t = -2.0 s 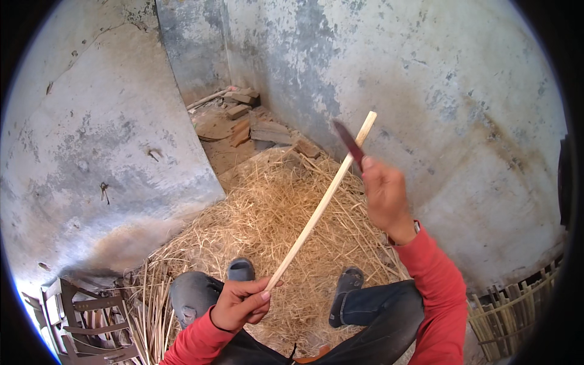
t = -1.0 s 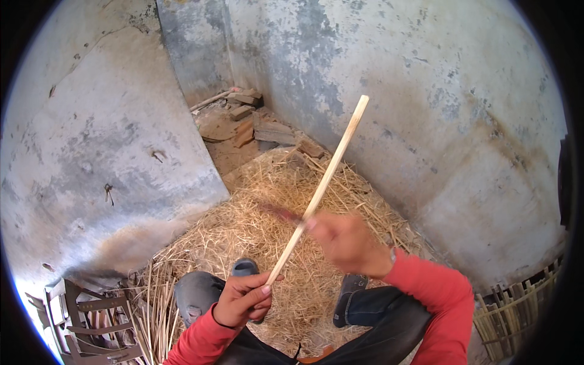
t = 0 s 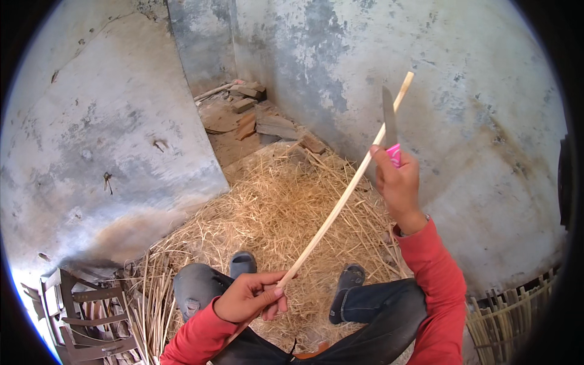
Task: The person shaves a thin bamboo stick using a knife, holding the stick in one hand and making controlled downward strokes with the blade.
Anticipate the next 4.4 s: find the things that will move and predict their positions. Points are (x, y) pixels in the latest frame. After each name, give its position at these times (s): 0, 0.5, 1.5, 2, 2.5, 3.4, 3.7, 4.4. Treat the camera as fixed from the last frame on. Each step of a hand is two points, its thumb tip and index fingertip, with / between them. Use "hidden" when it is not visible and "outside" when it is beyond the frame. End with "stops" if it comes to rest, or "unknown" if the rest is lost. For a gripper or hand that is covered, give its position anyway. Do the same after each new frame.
thin bamboo stick: (336, 212) (319, 203) (317, 197) (318, 201) (321, 203) (329, 197) (327, 201) (318, 204)
knife with pink handle: (391, 132) (295, 233) (340, 153) (350, 146) (349, 153) (366, 131) (365, 127) (299, 214)
left hand: (281, 291)/(294, 278) (275, 279)/(288, 271) (265, 278)/(284, 280) (264, 281)/(283, 283) (265, 285)/(284, 285) (269, 284)/(287, 284) (269, 285)/(286, 282) (268, 282)/(284, 277)
right hand: (372, 149)/(370, 167) (306, 238)/(310, 244) (356, 163)/(354, 182) (363, 162)/(365, 191) (363, 167)/(367, 195) (376, 143)/(371, 170) (375, 138)/(378, 167) (319, 216)/(314, 217)

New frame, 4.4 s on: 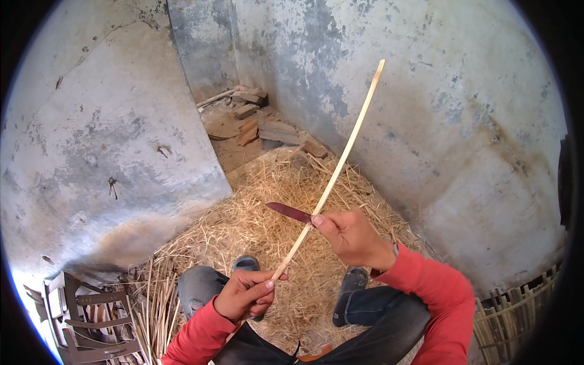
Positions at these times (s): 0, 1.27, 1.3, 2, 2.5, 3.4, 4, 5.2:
thin bamboo stick: (319, 206) (324, 205) (325, 205) (287, 221) (294, 229) (315, 228) (309, 223) (296, 228)
knife with pink handle: (301, 216) (354, 166) (358, 161) (291, 233) (324, 169) (406, 133) (354, 179) (307, 199)
left hand: (272, 282)/(287, 278) (280, 281)/(294, 277) (281, 281)/(295, 278) (273, 264)/(288, 251) (270, 271)/(287, 260) (277, 285)/(295, 274) (280, 277)/(292, 263) (269, 276)/(286, 269)
right hand: (320, 218)/(315, 219) (333, 186)/(333, 195) (337, 183)/(336, 191) (297, 246)/(319, 248) (325, 188)/(342, 198) (402, 134)/(405, 160) (337, 180)/(348, 193) (320, 205)/(332, 218)

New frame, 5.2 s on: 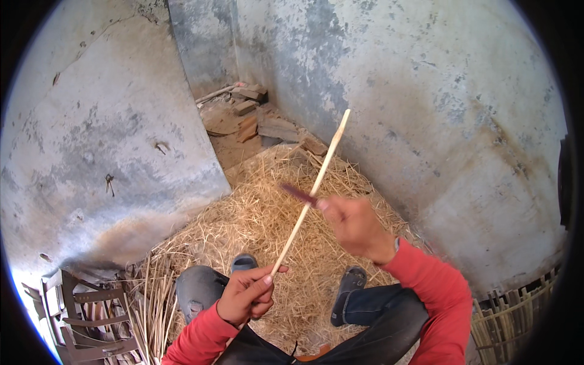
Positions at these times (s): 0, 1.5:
knife with pink handle: (308, 199) (351, 146)
left hand: (268, 278)/(285, 270) (266, 284)/(287, 284)
right hand: (322, 205)/(333, 219) (361, 155)/(365, 174)

